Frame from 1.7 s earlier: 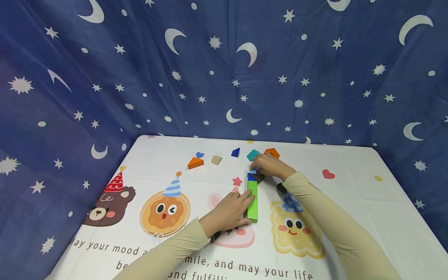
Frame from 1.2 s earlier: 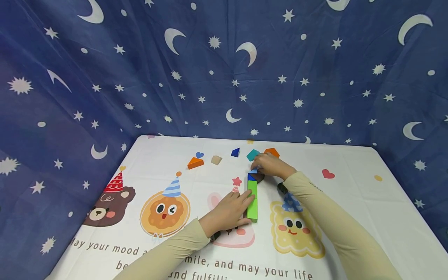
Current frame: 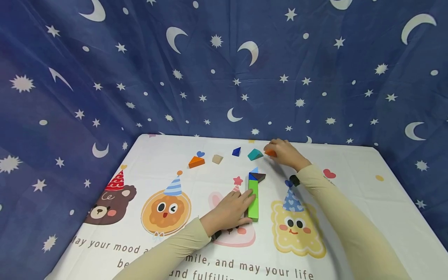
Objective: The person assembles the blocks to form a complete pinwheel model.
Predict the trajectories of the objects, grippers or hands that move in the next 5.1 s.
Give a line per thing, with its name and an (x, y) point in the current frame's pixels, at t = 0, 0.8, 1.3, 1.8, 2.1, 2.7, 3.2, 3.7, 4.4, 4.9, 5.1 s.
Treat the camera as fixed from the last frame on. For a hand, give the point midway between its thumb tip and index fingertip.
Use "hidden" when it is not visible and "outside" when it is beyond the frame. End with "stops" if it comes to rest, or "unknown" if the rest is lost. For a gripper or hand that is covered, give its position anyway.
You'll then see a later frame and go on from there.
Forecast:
orange triangular block: (271, 152) (270, 156) (265, 162) (256, 162) (255, 163) stops
right hand: (266, 155) (271, 159) (267, 160) (256, 161) (256, 162) (254, 163) (249, 164) (249, 163) (252, 164) stops

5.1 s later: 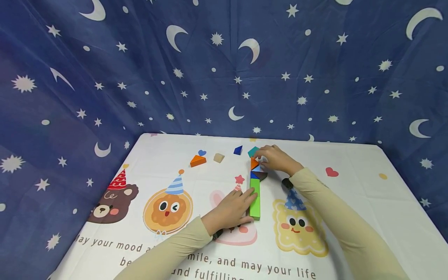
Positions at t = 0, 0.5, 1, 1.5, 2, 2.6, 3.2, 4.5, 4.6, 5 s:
right hand: (256, 162) (259, 168) (259, 167) (254, 163) (254, 165) (254, 165) (258, 161) (251, 150) (254, 152) (259, 180)

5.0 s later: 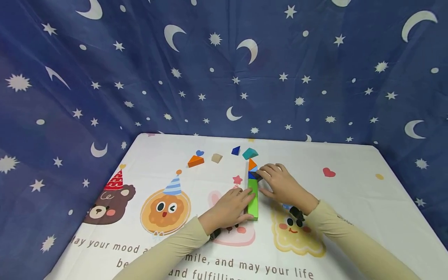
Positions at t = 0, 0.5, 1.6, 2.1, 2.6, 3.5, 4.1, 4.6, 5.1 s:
dark blue triangular block: (236, 151) (236, 151) (238, 151) (237, 151) (237, 151) (235, 163) (236, 169) (238, 169) (244, 172)
left hand: (254, 205) (251, 201) (235, 148) (235, 150) (236, 152) (235, 165) (234, 173) (238, 169) (244, 172)
right hand: (257, 181) (253, 200) (253, 205) stops

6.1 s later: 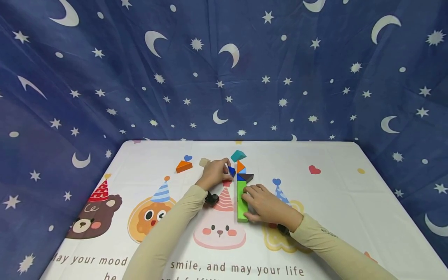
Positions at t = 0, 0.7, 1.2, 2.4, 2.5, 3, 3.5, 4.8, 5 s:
orange triangular block: (183, 166) (183, 166) (183, 166) hidden hidden (185, 165) (192, 167) (226, 173) (228, 173)
left hand: (231, 173) (228, 170) (231, 169) (204, 156) (198, 156) (185, 163) (192, 167) (226, 171) (228, 171)

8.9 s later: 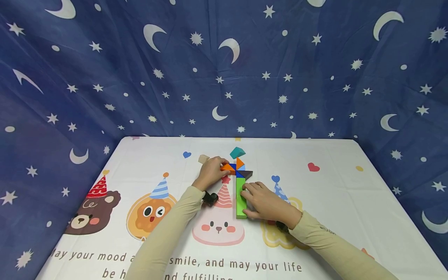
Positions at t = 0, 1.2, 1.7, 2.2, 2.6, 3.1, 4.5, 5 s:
natural wood triangular block: (203, 159) (204, 159) (204, 160) (205, 159) (201, 160) (198, 161) (230, 177) (228, 176)
left hand: (229, 168) (202, 156) (200, 157) (204, 158) (198, 159) (198, 162) (229, 180) (226, 179)

